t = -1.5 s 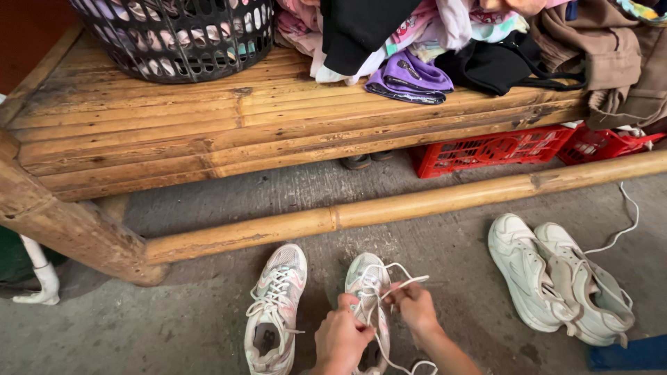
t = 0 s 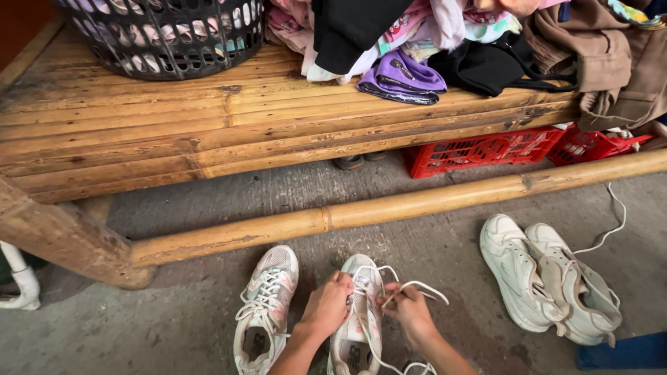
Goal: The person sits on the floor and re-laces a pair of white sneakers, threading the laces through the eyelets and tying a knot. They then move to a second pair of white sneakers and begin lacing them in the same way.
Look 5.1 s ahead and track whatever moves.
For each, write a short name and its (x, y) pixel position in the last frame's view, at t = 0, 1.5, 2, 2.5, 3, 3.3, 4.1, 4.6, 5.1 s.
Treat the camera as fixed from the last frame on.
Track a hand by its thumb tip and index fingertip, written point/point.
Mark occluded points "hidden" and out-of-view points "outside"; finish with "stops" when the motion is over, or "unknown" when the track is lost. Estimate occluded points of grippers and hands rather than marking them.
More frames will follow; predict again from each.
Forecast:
white shoelace: (381, 296) (369, 285) (363, 286) (358, 289) (359, 275) (359, 279) (352, 273) (350, 279) (354, 279)
left hand: (344, 305)/(346, 289) (353, 279)/(346, 279) (341, 275)/(337, 274) (350, 289)/(343, 276) (348, 262)/(345, 260) (353, 289)/(345, 270) (348, 293)/(338, 284) (352, 283)/(359, 273) (277, 262)/(276, 260)
right hand: (398, 292)/(389, 289) (351, 295)/(353, 298) (355, 295)/(350, 289) (353, 273)/(352, 278) (344, 294)/(343, 289) (353, 268)/(351, 271) (357, 262)/(354, 270) (349, 269)/(346, 273) (423, 249)/(419, 270)

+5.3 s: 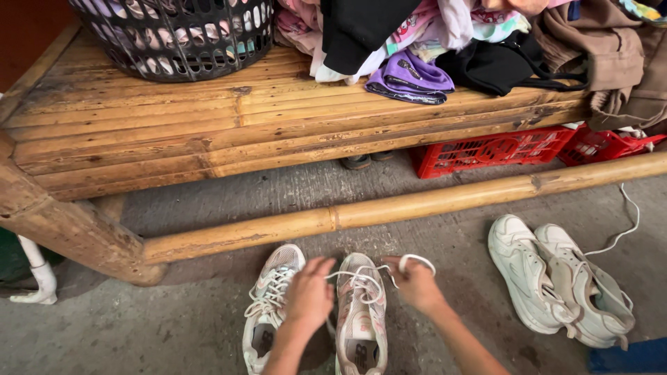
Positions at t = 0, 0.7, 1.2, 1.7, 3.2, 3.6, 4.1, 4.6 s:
white shoelace: (365, 279) (357, 295) (362, 299) (351, 305) (370, 295) (370, 295) (372, 296) (367, 294)
left hand: (332, 284)/(328, 254) (313, 306)/(295, 304) (371, 262)/(377, 243) (353, 262)/(351, 260) (370, 304)/(367, 303) (367, 307)/(364, 305) (371, 302)/(369, 296) (359, 312)/(339, 288)
right hand: (394, 270)/(387, 263) (373, 305)/(378, 302) (373, 267)/(364, 258) (383, 282)/(379, 279) (384, 296)/(378, 299) (382, 296)/(379, 298) (382, 297)/(380, 298) (390, 288)/(387, 285)

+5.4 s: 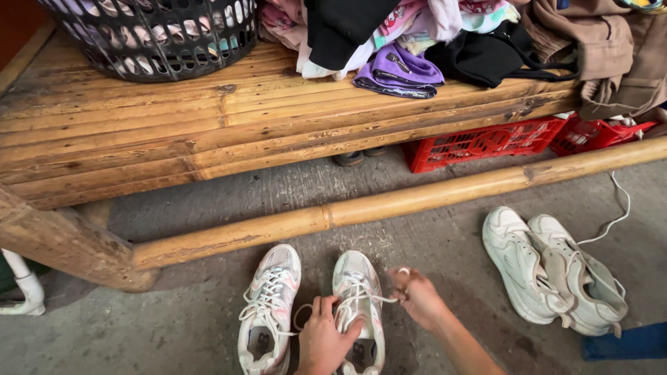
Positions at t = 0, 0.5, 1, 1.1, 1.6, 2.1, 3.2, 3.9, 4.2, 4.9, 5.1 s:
white shoelace: (363, 296) (360, 295) (372, 295) (373, 294) (362, 295) (364, 297) (378, 310) (376, 306) (399, 327) (384, 314) (355, 290)
left hand: (361, 323)/(337, 298) (362, 319)/(337, 301) (357, 323)/(336, 310) (353, 317)/(336, 304) (345, 310)/(342, 301) (341, 308)/(339, 299) (353, 291)/(352, 284) (363, 309)/(356, 306) (389, 363)/(377, 359) (351, 300)/(343, 282) (344, 306)/(339, 290)
right hand: (392, 275)/(388, 269) (377, 297)/(377, 292) (421, 271)/(409, 274) (424, 273)/(413, 274) (379, 295)/(378, 296) (383, 286)/(384, 274) (364, 290)/(354, 274) (368, 256)/(372, 253) (345, 280)/(343, 298) (378, 261)/(370, 258) (362, 285)/(355, 279)

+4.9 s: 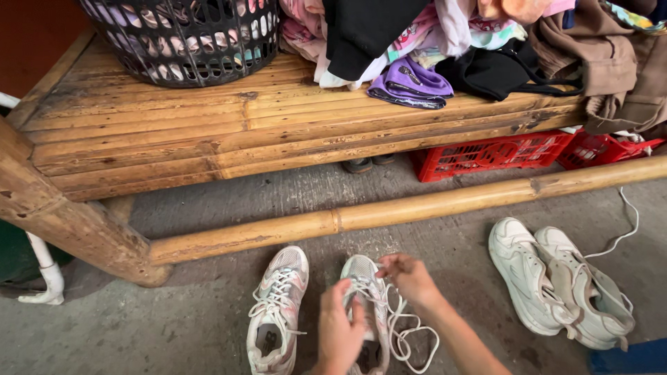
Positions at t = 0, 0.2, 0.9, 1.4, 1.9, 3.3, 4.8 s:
white shoelace: (394, 317) (365, 292) (355, 292) (356, 291) (354, 294) (361, 291) (356, 295)
left hand: (362, 301)/(354, 283) (354, 307)/(349, 292) (342, 296)/(342, 293) (345, 289)/(343, 292) (321, 273)/(326, 279) (336, 276)/(338, 285) (335, 297)/(335, 297)
right hand: (388, 265)/(381, 262) (372, 288)/(366, 282) (356, 296)/(357, 292) (358, 305)/(354, 294) (365, 311)/(369, 286) (372, 306)/(398, 293) (372, 305)/(384, 297)

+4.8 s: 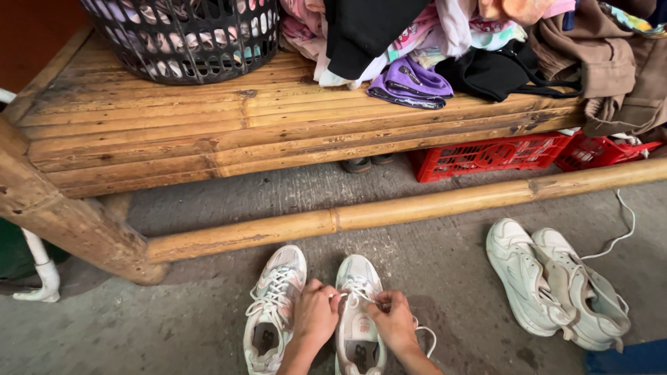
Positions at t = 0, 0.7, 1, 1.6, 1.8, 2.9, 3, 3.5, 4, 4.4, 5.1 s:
white shoelace: (355, 294) (356, 292) (354, 292) (362, 293) (363, 293) (376, 287) (368, 280) (349, 286) (352, 282) (350, 284) (366, 290)
left hand: (334, 296)/(334, 295) (339, 296)/(337, 293) (329, 293)/(328, 294) (341, 293)/(336, 298) (342, 293)/(337, 298) (381, 297)/(385, 296) (365, 289)/(373, 294) (314, 248)/(325, 254) (308, 249)/(318, 254) (298, 255)/(307, 258) (350, 290)/(359, 296)
right hand: (371, 304)/(383, 296) (373, 304)/(379, 300) (372, 303)/(379, 300) (387, 300)/(390, 300) (386, 300)/(388, 302) (375, 253)/(362, 257) (379, 247)/(362, 255) (381, 327)/(381, 324) (410, 297)/(411, 296) (397, 285)/(395, 286) (383, 279)/(380, 279)

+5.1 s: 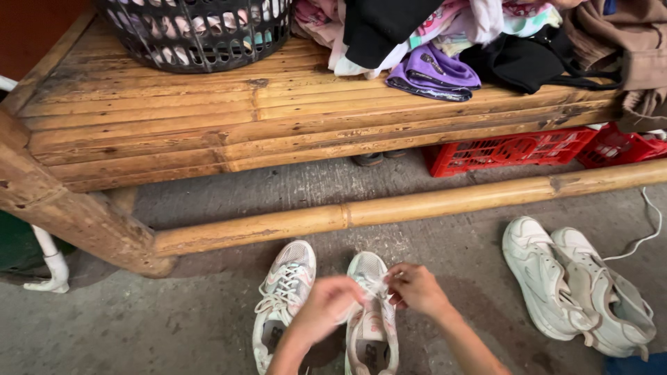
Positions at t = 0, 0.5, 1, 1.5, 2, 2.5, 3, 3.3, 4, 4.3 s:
white shoelace: (373, 292) (382, 306) (361, 298) (359, 296) (364, 303) (365, 303) (360, 298) stops
left hand: (359, 294)/(368, 301) (368, 320)/(354, 308) (345, 302)/(344, 298) (346, 296)/(345, 301) (326, 283)/(327, 283) (345, 305)/(345, 301) (338, 287)/(341, 286) (339, 294)/(332, 294) (341, 305)/(336, 300) (341, 302)/(339, 300)
right hand: (391, 281)/(388, 280) (394, 275)/(380, 275) (365, 305)/(366, 299) (361, 307)/(361, 304) (398, 285)/(388, 285) (386, 302)/(381, 298) (373, 306)/(379, 300) (378, 305)/(380, 302) (383, 304)/(385, 307) (382, 305)/(384, 308)

